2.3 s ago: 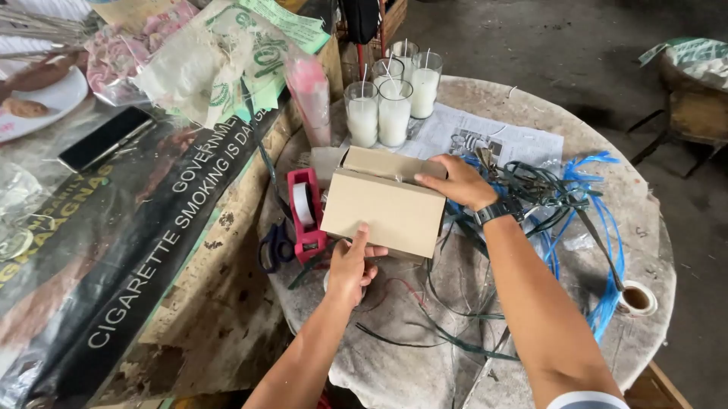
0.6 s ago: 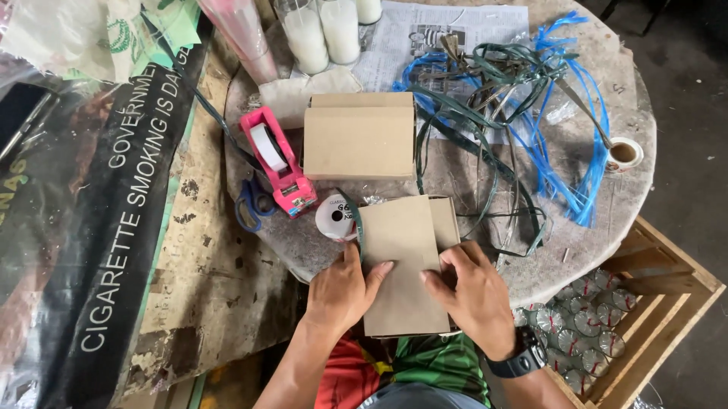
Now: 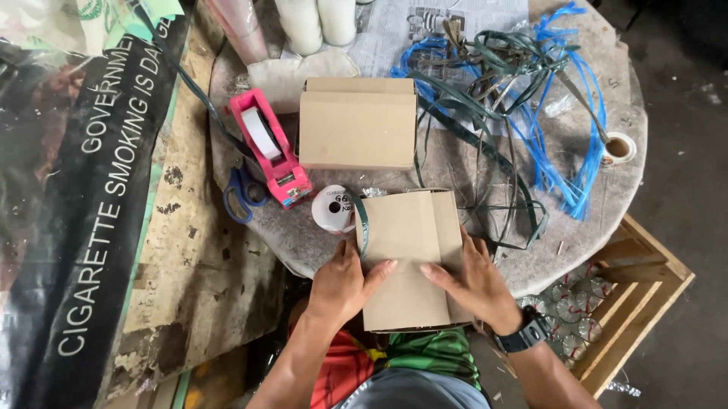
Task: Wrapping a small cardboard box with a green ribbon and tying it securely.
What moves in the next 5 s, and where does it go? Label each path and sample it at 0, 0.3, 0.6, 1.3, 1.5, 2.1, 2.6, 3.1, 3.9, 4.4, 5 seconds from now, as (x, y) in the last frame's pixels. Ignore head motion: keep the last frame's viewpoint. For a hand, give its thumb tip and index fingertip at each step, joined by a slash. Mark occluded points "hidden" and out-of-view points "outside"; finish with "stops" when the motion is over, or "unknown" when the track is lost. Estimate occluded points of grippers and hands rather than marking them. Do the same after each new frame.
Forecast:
small cardboard box: (411, 260) (424, 277) (469, 274) (415, 316) (415, 305) (413, 260) (409, 265) (407, 271) (404, 281) (406, 280) (412, 278)
dark green ribbon strip: (363, 222) (366, 224) (321, 166) hidden hidden hidden hidden (420, 219) (448, 268) (449, 250) (453, 242)
left hand: (392, 260)/(352, 240) (395, 272)/(363, 250) (293, 223)/(323, 234) (389, 279)/(389, 293) (376, 284)/(379, 292) (356, 268)/(348, 270) (373, 256)/(374, 255) (428, 258)/(425, 251) (408, 251)/(403, 244) (420, 233)/(410, 237) (413, 247)/(421, 236)
right hand: (424, 269)/(463, 227) (430, 277)/(451, 230) (466, 266)/(436, 263) (462, 315)/(433, 277) (439, 298)/(431, 264) (420, 267)/(435, 234) (427, 266)/(453, 212) (425, 258)/(428, 250) (421, 258)/(412, 255) (443, 245)/(439, 238) (444, 240)/(443, 237)

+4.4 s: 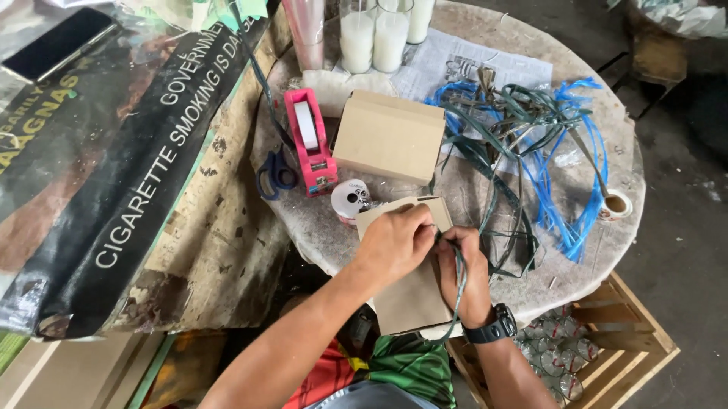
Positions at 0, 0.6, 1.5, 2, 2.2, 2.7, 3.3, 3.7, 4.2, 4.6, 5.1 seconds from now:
small cardboard box: (409, 268) (416, 266) (417, 267) (415, 268) (417, 268) (419, 269) (422, 270) (419, 268) (422, 265) (428, 267) (430, 267)
dark green ribbon strip: (453, 250) (458, 243) (445, 249) (435, 250) (430, 251) (437, 256) (426, 250) (416, 239) (430, 230) (451, 237) (445, 250)
left hand: (430, 228)/(421, 230) (422, 238)/(431, 231) (400, 248)/(391, 250) (392, 258)/(389, 259) (394, 260)/(389, 260) (399, 254)/(393, 252) (425, 232)/(422, 229) (404, 245)/(400, 237) (422, 246)/(418, 243) (436, 263)/(428, 262) (431, 259)/(423, 261)
right hand: (448, 243)/(446, 237) (450, 238)/(450, 235) (484, 257)/(481, 257) (452, 283)/(459, 264) (468, 267)/(443, 245) (450, 247)/(432, 253) (429, 247)/(431, 249) (423, 244)/(427, 254) (443, 222)/(432, 246) (461, 234)/(449, 251) (468, 232)/(452, 247)

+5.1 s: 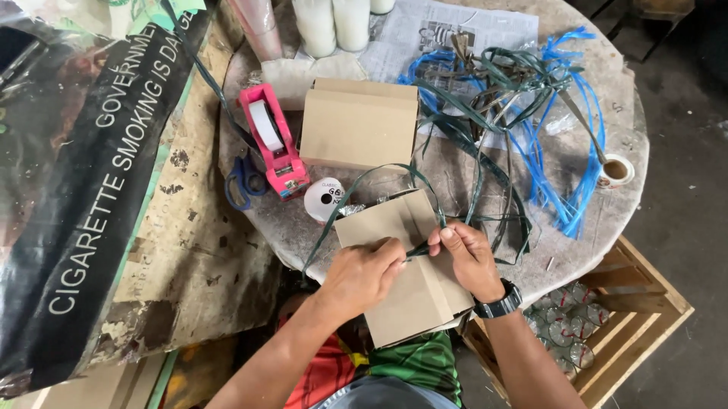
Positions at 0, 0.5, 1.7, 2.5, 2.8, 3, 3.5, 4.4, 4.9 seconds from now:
dark green ribbon strip: (419, 250) (414, 248) (411, 254) (431, 249) (434, 246) (431, 238) (453, 247) (463, 242) (466, 240)
left hand: (403, 262)/(395, 264) (398, 243)/(396, 244) (382, 263)/(395, 252) (418, 244)/(421, 238) (432, 245)/(436, 240) (431, 242)/(436, 231) (457, 232)/(457, 232) (458, 250)/(457, 243) (459, 240)/(459, 232)
right hand: (443, 227)/(428, 243) (422, 236)/(421, 254) (423, 279)/(412, 266) (457, 263)/(434, 267) (433, 251)/(436, 267) (427, 249)/(435, 259) (460, 254)/(460, 249) (470, 251)/(470, 243) (473, 245)/(465, 249)

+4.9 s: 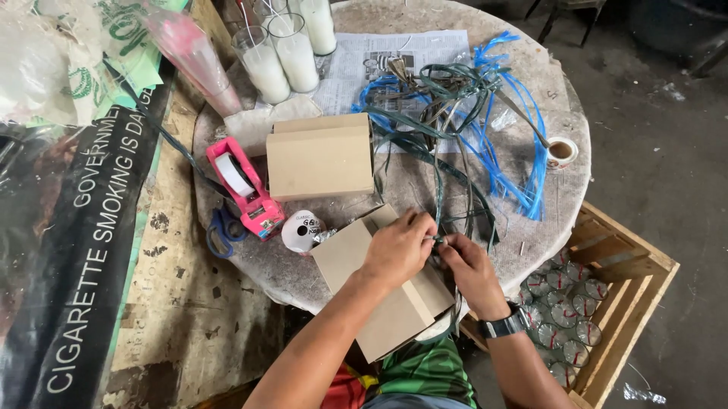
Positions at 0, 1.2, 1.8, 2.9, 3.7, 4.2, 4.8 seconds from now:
dark green ribbon strip: (436, 241) (432, 242) (426, 242) (409, 251) (409, 249) (408, 254) (401, 262)
left hand: (429, 242)/(427, 235) (427, 233)/(423, 233) (421, 227)/(420, 234) (386, 263)/(380, 266) (382, 267)/(380, 271) (375, 272)/(369, 273) (386, 274)/(376, 277)
right hand: (443, 245)/(437, 250) (431, 248)/(424, 239) (424, 246)/(419, 248) (437, 242)/(426, 248) (438, 239)/(430, 244) (443, 242)/(441, 245) (427, 230)/(429, 253)

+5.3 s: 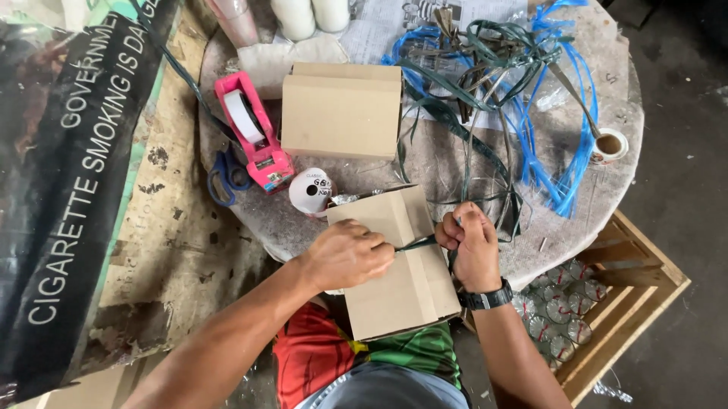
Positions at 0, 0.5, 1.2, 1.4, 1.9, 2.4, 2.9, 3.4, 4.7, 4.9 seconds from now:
small cardboard box: (394, 262) (385, 267) (387, 270) (385, 269) (385, 265) (384, 262) (381, 260) (383, 260) (378, 247) (377, 247)
dark green ribbon strip: (417, 243) (400, 253) (381, 260) (379, 259) (384, 256) (384, 254) (375, 253) (372, 250) (366, 241) (364, 241)
left hand: (389, 257)/(376, 258) (389, 272)/(362, 272) (359, 285)/(341, 289) (363, 285)/(345, 287) (367, 289)/(351, 278) (368, 284)/(349, 265) (377, 282)/(344, 268) (370, 282)/(344, 269) (360, 280)/(331, 275) (362, 282)/(330, 279)
right hand: (462, 209)/(465, 226) (427, 333)/(428, 322) (419, 242)/(418, 244) (418, 245)/(421, 249) (411, 241)/(415, 247) (401, 241)/(408, 246) (396, 239)/(403, 243) (392, 239)/(401, 246) (388, 236)/(399, 243) (384, 237)/(394, 243)

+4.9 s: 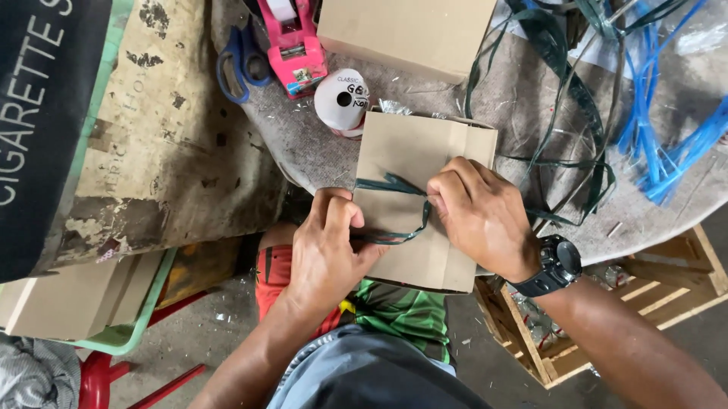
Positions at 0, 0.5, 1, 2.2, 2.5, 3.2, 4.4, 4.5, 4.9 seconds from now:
small cardboard box: (422, 201) (414, 210) (409, 217) (411, 216) (412, 220) (427, 344) (419, 250) stops
dark green ribbon strip: (403, 187) (394, 196) (407, 215) (389, 229) (402, 226) (441, 332) (424, 249) (424, 246) (404, 249)
left hand: (389, 235)/(352, 225) (383, 243)/(351, 238) (344, 288)/(346, 283) (337, 384)/(344, 382) outside (360, 240)/(361, 238) (411, 253)/(415, 248) (406, 255)/(403, 252) (399, 287)/(387, 298)
right hand: (431, 188)/(442, 198) (421, 195)/(432, 204) (460, 221)/(486, 180) (423, 239)/(428, 214) (433, 252)/(429, 225) (483, 394)/(474, 304) (453, 247)/(448, 232) (444, 273)/(430, 267) (430, 267)/(426, 264)

